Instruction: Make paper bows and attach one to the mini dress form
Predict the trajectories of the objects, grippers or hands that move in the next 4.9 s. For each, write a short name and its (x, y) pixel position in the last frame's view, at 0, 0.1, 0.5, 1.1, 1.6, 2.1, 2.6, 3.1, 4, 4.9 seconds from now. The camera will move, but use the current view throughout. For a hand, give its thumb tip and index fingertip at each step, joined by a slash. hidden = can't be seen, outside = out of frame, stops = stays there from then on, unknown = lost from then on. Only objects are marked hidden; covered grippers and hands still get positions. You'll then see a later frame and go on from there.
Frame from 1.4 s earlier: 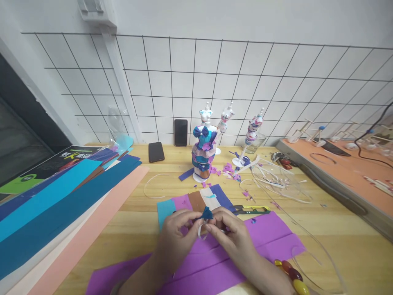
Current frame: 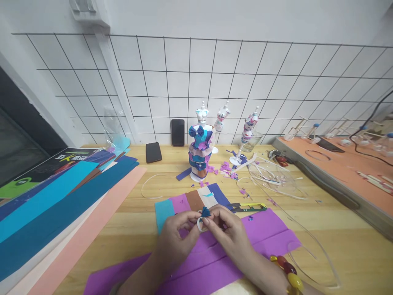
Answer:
small teal paper bow: (205, 213) (205, 213) (204, 214) (202, 215) (201, 214) (202, 217) (202, 218) (202, 220) (202, 243) (203, 224)
long thin white tape strip: (200, 225) (200, 224) (196, 221) (194, 219) (194, 220) (195, 222) (195, 222) (195, 225) (195, 240) (198, 221)
left hand: (203, 225)/(207, 217) (203, 224)/(208, 217) (202, 218)/(206, 222) (200, 216)/(202, 223) (200, 214)/(198, 223) (199, 215)/(199, 227) (198, 216)/(197, 226) (199, 217)/(198, 228) (200, 240)/(197, 248) (190, 206)/(191, 210)
right hand: (206, 219)/(208, 227) (206, 220)/(208, 228) (205, 220)/(207, 228) (205, 221)/(204, 225) (206, 220)/(204, 223) (204, 221)/(200, 224) (205, 224)/(198, 228) (205, 224)/(200, 231) (203, 243)/(197, 243) (205, 225)/(202, 225)

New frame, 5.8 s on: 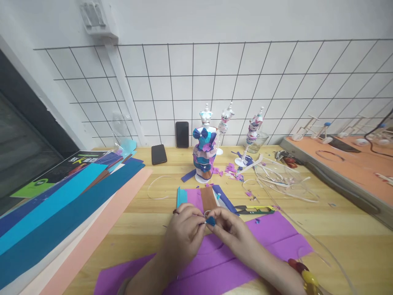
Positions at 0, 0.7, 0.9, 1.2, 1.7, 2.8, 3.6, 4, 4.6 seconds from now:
long thin white tape strip: (206, 220) (206, 219) (206, 219) (207, 219) (208, 217) (208, 213) (207, 226) (207, 226) (210, 226)
left hand: (202, 223)/(209, 227) (207, 224)/(209, 228) (207, 223)/(208, 228) (206, 223)/(210, 225) (203, 221)/(210, 222) (202, 223)/(207, 227) (201, 224)/(205, 221) (199, 224)/(203, 223) (207, 227)/(209, 218)
right hand: (211, 223)/(207, 222) (209, 222)/(211, 230) (210, 222)/(208, 224) (210, 221)/(210, 224) (210, 218)/(210, 225) (210, 225)/(210, 231) (210, 223)/(207, 230) (210, 225)/(217, 237) (210, 219)/(209, 224)

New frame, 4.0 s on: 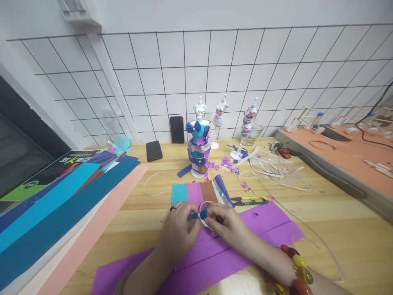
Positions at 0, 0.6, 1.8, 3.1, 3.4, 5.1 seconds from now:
small teal paper bow: (200, 215) (204, 214) (209, 230) (202, 213) (202, 212) (195, 203)
long thin white tape strip: (202, 220) (206, 219) (205, 224) (197, 225) (199, 224) (196, 226)
left hand: (195, 218)/(198, 217) (202, 221)/(204, 212) (205, 234)/(205, 239) (206, 220)/(198, 223) (204, 217)/(198, 222) (197, 209)/(192, 213)
right hand: (206, 218)/(212, 229) (205, 212)/(204, 217) (206, 216)/(204, 220) (206, 236)/(197, 238) (206, 244)/(205, 247) unknown

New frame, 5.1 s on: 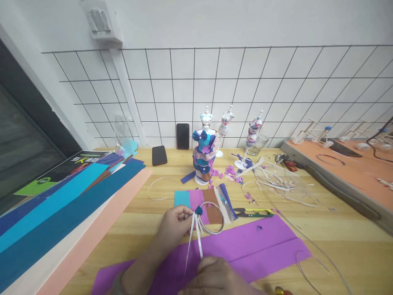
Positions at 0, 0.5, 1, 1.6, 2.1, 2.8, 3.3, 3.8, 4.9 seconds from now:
small teal paper bow: (198, 211) (200, 212) (200, 214) (207, 222) (208, 220) (208, 219) (206, 215) stops
long thin white tape strip: (198, 234) (200, 235) (201, 237) (202, 269) (202, 263) (202, 262) (200, 261) (200, 258) (203, 260)
left hand: (200, 217)/(195, 220) (199, 218)/(195, 221) (201, 218)/(198, 221) (205, 228)/(204, 230) (205, 226)/(205, 227) (203, 222)/(204, 227) (202, 219)/(202, 225) (203, 219)/(203, 225) (202, 216)/(202, 223)

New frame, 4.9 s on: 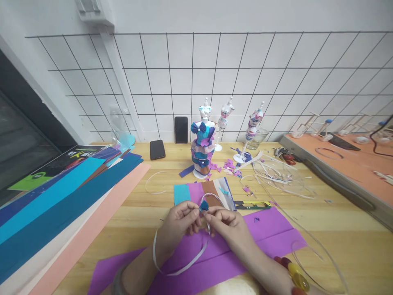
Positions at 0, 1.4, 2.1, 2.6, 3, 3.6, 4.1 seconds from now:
small teal paper bow: (204, 206) (206, 213) (206, 214) (205, 216) (204, 221) (206, 213) (206, 212)
long thin white tape strip: (201, 252) (203, 251) (208, 254) (206, 251) (205, 253) (206, 256) (206, 259)
left hand: (200, 209)/(200, 215) (203, 214)/(201, 223) (202, 216)/(199, 223) (201, 216)/(201, 226) (199, 220)/(200, 232) (201, 211)/(202, 223) (202, 219)/(205, 216)
right hand: (206, 215)/(216, 234) (205, 218)/(204, 221) (206, 221)/(203, 219) (205, 223)/(199, 217) (204, 228)/(198, 218) (206, 217)/(205, 218) (206, 216)/(206, 217)

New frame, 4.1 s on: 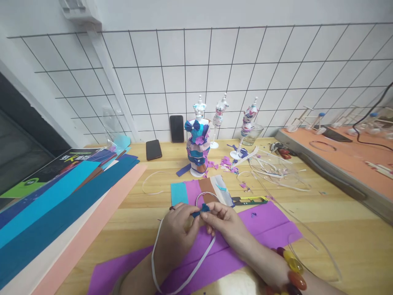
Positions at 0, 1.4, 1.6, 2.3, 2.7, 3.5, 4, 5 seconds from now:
left hand: (199, 217)/(202, 214) (198, 216)/(201, 217) (199, 217)/(202, 217) (199, 213)/(200, 222) (196, 212)/(198, 220) (198, 210)/(197, 219) (200, 211)/(200, 221) (196, 209)/(197, 224)
right hand: (202, 214)/(203, 215) (201, 215)/(202, 214) (201, 214)/(203, 215) (200, 216)/(204, 217) (201, 216)/(199, 213) (201, 214)/(198, 215) (200, 217)/(196, 222) (201, 214)/(203, 218)

